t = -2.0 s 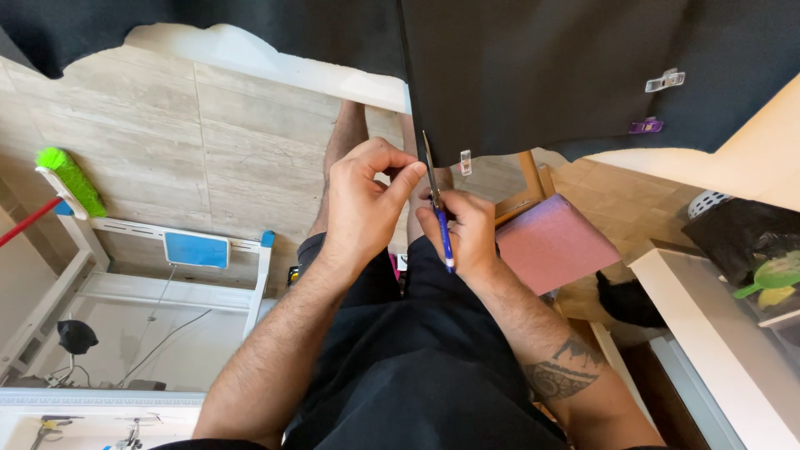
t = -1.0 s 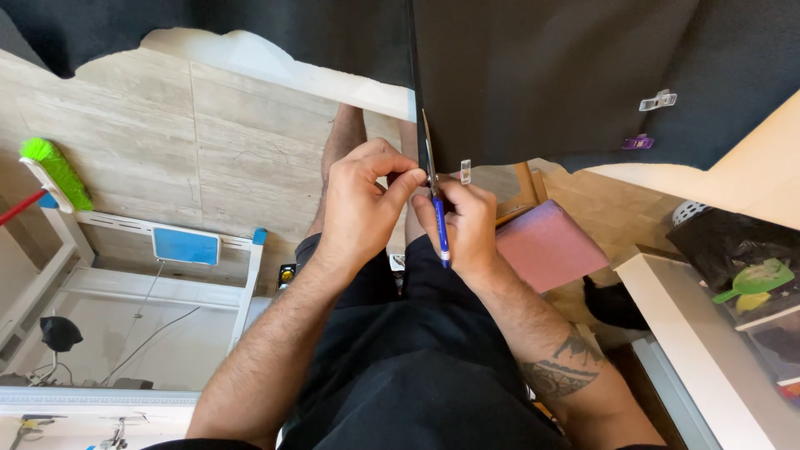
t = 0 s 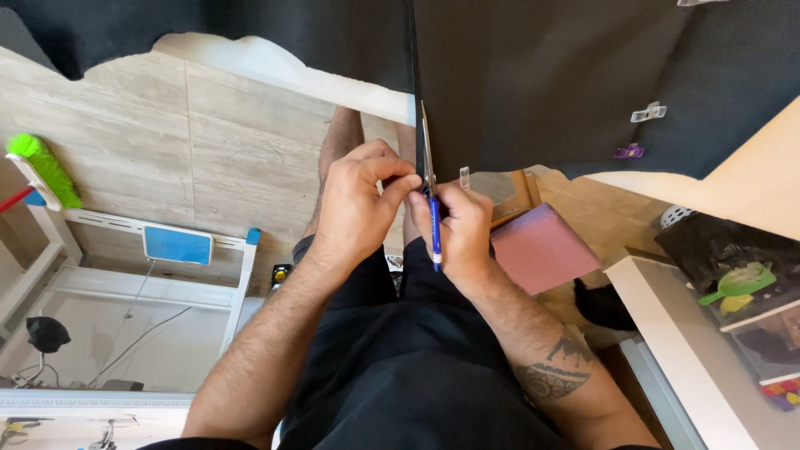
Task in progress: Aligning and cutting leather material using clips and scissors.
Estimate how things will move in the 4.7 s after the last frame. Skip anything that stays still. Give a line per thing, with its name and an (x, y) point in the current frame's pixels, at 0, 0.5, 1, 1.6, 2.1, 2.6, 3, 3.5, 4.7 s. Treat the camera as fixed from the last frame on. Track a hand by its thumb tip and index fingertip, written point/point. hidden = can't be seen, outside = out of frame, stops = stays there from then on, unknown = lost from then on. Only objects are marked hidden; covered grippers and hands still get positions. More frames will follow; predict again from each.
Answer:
blue-handled scissors: (431, 191) (439, 193) (446, 186) (436, 183) (433, 175) (424, 155) (429, 163) (422, 152) (405, 120)
rectangular black leather piece: (531, 82) (539, 68) (548, 54) (535, 61) (529, 55) (518, 36) stops
thin black leather strip: (419, 156) (419, 161) (425, 161) (418, 158) (414, 156) (413, 143) (416, 146) (410, 139) (400, 115)
left hand: (417, 175)/(416, 176) (410, 190)/(413, 191) (414, 196)/(415, 194) (413, 192)/(413, 191) (410, 193)/(412, 187) (410, 193)/(411, 190) (411, 197)/(411, 193) (410, 198)/(411, 197) (405, 201)/(406, 195)
right hand: (416, 191)/(423, 205) (416, 203)/(423, 225) (428, 201)/(424, 194) (413, 188)/(420, 180) (414, 187)/(418, 181) (404, 165)/(406, 164) (408, 169)/(409, 166) (403, 162)/(407, 165) (383, 129)/(386, 136)

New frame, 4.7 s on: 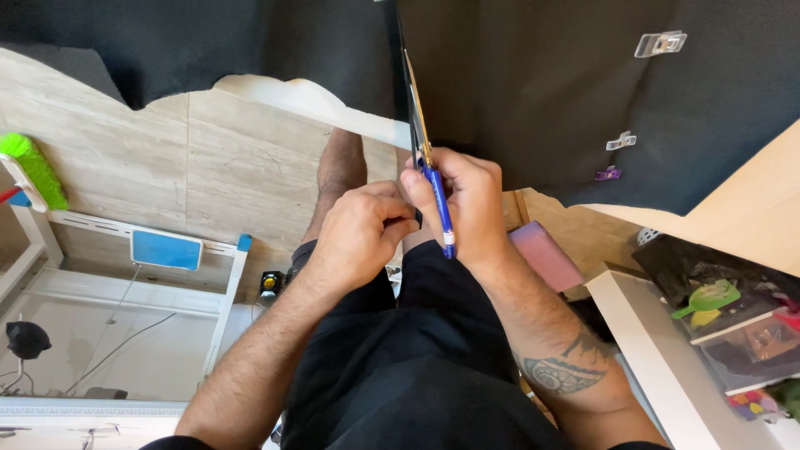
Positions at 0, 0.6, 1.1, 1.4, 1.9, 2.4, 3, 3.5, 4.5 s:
blue-handled scissors: (426, 159) (416, 145) (410, 141) (404, 136) (403, 140) (412, 146) (411, 150) (414, 152) (586, 292)
thin black leather strip: (414, 148) (407, 138) (403, 136) (400, 134) (399, 137) (400, 167) (394, 179) (404, 204) hidden
left hand: (415, 225)/(416, 219) (411, 228)/(414, 221) (409, 229)/(414, 220) (409, 228)/(413, 220) (405, 227)/(410, 220) (399, 232)/(403, 228) (392, 259)/(391, 261) (391, 260)/(389, 263) (654, 197)/(700, 158)
right hand: (407, 167)/(407, 171) (397, 157)/(400, 163) (393, 150)/(399, 164) (387, 146)/(395, 160) (389, 151)/(395, 168) (397, 158)/(397, 165) (397, 159)/(396, 168) (401, 162)/(404, 171) (585, 290)/(556, 271)

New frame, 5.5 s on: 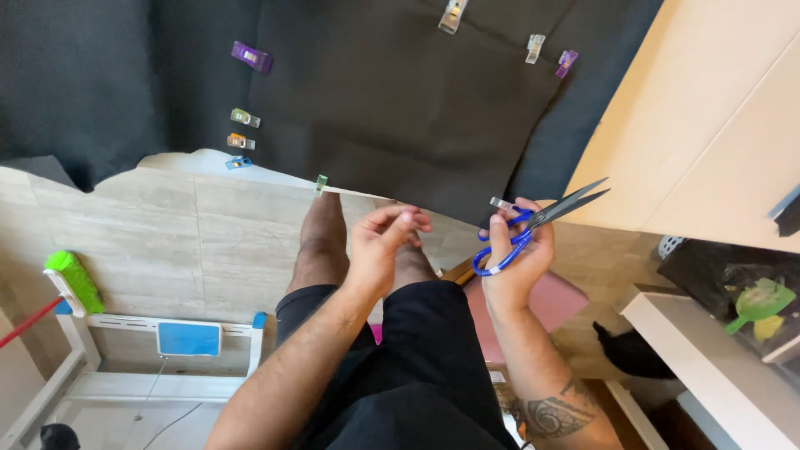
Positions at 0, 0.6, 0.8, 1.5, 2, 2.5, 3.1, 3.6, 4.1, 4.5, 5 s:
blue-handled scissors: (530, 224) (504, 270) (499, 238) (689, 134) (698, 120) stops
small purple clip: (566, 63) (566, 63) (566, 63) (566, 63) (566, 63) (566, 63) (566, 63) (566, 63) (557, 68) (592, 49) outside
small blue clip: (239, 162) (239, 162) (239, 162) (239, 162) (239, 162) (239, 162) (244, 146) (239, 152) (234, 158) hidden hidden
left hand: (411, 212)/(416, 207) (450, 250)/(466, 227) (437, 224)/(464, 195) (315, 181)/(318, 186) (325, 171)/(334, 187) (313, 192)/(321, 211) (244, 146)/(240, 145) (239, 147)/(256, 173) (230, 160)/(236, 167) (194, 161)/(197, 169) (263, 140)/(254, 125)
right hand: (497, 217)/(518, 202) (479, 252)/(505, 238) (481, 219)/(509, 209) (671, 165)/(737, 150) (511, 204)/(499, 211) (498, 185)/(496, 198) (493, 196)/(501, 195) (633, 117)/(621, 117) (556, 61)/(559, 59) (589, 45)/(591, 22) outside

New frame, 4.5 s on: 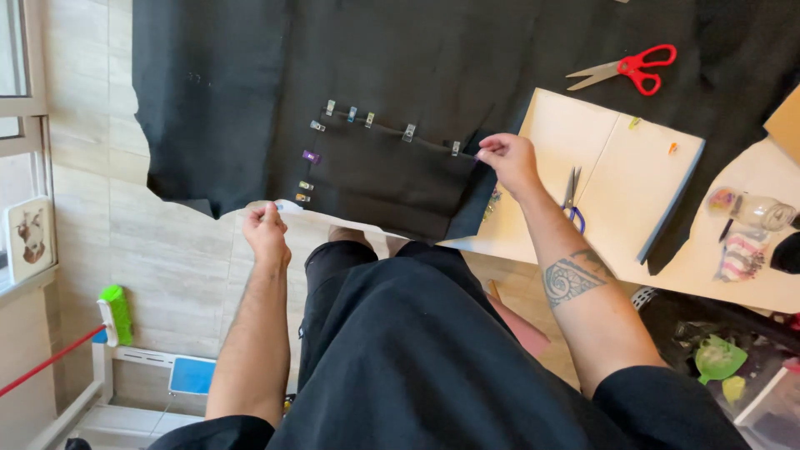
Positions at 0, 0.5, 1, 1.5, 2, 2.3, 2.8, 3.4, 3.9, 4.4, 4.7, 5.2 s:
small purple clip: (479, 156) (502, 132) (497, 110) hidden hidden hidden hidden hidden hidden hidden hidden hidden
small clear clip: (455, 148) (455, 148) (455, 148) (468, 122) (488, 102) hidden hidden hidden hidden hidden hidden hidden
large clear clip: (409, 132) (409, 132) (409, 132) (409, 132) (409, 132) (420, 116) (421, 125) (420, 118) (422, 120) hidden hidden hidden
small orange clip: (302, 198) (302, 198) (321, 194) (307, 190) hidden hidden hidden hidden hidden hidden hidden hidden
small lime-green clip: (306, 185) (306, 185) (306, 185) (306, 185) (325, 182) (328, 184) (309, 195) hidden hidden hidden hidden hidden
large purple clip: (310, 156) (310, 156) (310, 156) (310, 156) (310, 156) (310, 156) (310, 156) (324, 150) (325, 158) (306, 156) (292, 155) hidden
small yellow clip: (369, 119) (369, 119) (369, 119) (369, 119) (369, 119) (369, 119) (369, 119) (369, 119) (369, 119) (369, 119) (378, 113) (387, 115)
left hand: (270, 205)/(270, 209) (309, 195)/(305, 187) (324, 194)/(315, 197) (306, 190)/(300, 187) (322, 183)/(316, 181) (325, 184)/(319, 190) (322, 191)/(314, 192) (332, 158)/(319, 146) (328, 154)/(321, 152) (321, 160)/(321, 157) (291, 150)/(300, 149) (333, 135)/(328, 130)
right hand: (479, 154)/(479, 144) (502, 127)/(505, 120) (501, 103)/(497, 108) (469, 116)/(469, 116) (490, 96)/(485, 97) (424, 106)/(422, 106) (418, 116)/(421, 116) (413, 115)/(422, 112) (415, 112)/(423, 113) (397, 98)/(387, 99) (377, 108)/(379, 107) (384, 102)/(383, 95)

